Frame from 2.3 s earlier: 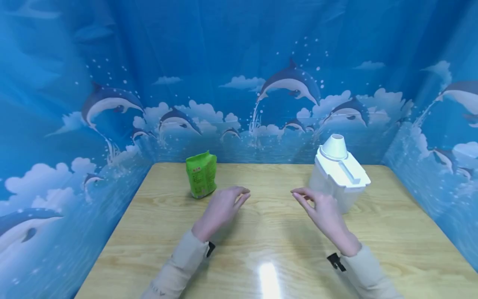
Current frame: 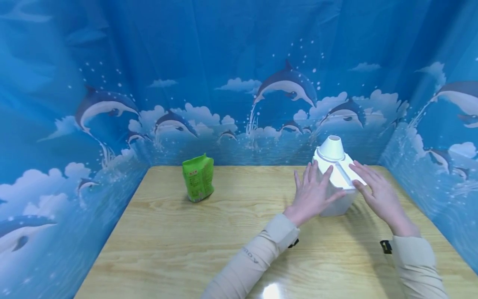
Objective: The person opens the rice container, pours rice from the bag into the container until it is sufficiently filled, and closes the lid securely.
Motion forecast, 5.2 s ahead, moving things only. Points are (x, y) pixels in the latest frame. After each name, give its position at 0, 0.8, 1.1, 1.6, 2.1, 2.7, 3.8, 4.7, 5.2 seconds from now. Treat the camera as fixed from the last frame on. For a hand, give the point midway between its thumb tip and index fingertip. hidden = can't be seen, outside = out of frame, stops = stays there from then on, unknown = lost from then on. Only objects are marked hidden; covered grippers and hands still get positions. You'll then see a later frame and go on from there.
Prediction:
white lidded rice container: (334, 180) (330, 181) (328, 182) (324, 182) (321, 183) (315, 184) (309, 186) (303, 187) (298, 188)
right hand: (352, 173) (345, 176) (342, 177) (338, 178) (334, 178) (328, 181) (322, 183) (315, 184) (310, 186)

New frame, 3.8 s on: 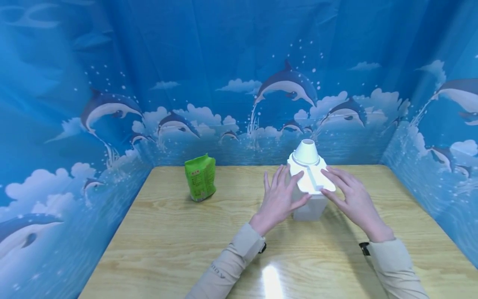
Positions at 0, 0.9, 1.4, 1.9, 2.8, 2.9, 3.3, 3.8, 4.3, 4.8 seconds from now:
white lidded rice container: (308, 184) (303, 185) (298, 186) (293, 188) (287, 190) (286, 190) (282, 191) (279, 193) (276, 195) (272, 196)
left hand: (306, 184) (299, 185) (294, 186) (287, 188) (279, 191) (279, 191) (275, 193) (272, 195) (268, 196) (264, 197)
right hand: (322, 181) (315, 183) (310, 184) (306, 187) (299, 191) (299, 191) (295, 193) (292, 194) (289, 196) (286, 197)

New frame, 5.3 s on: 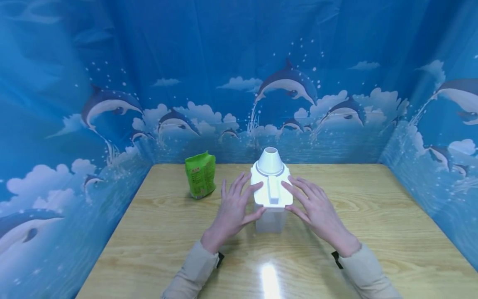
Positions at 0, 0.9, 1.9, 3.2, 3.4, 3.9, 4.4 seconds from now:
left hand: (263, 197) (261, 197) (255, 188) (251, 179) stops
right hand: (285, 196) (282, 194) (269, 191) unknown

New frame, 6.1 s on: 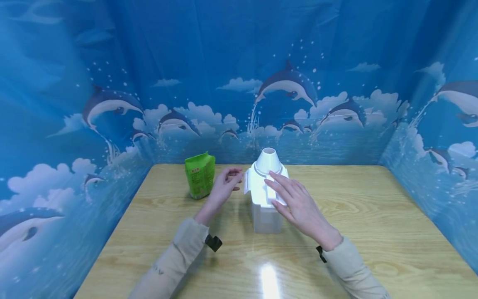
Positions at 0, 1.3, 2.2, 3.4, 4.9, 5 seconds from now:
left hand: (241, 172) (265, 193) (266, 193) unknown
right hand: (268, 192) (271, 191) (271, 191) (289, 176) (281, 180) (281, 180)

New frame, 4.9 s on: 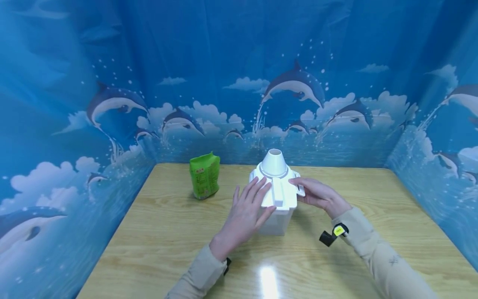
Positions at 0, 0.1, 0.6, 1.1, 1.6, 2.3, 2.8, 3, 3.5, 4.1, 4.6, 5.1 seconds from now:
right hand: (287, 182) (287, 182) (290, 180) (293, 177) (295, 176) (287, 192) (287, 193) (287, 193) (292, 189) (293, 181) (298, 177) (291, 190)

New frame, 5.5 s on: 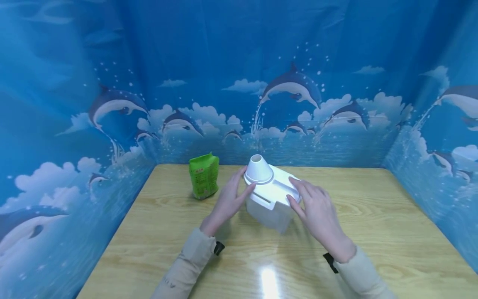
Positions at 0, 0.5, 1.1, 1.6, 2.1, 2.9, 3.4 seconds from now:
left hand: (251, 174) (247, 184) (244, 194) (243, 193) (240, 190) (237, 186) (237, 186)
right hand: (289, 190) (294, 183) (292, 181) (276, 182) (271, 188) unknown

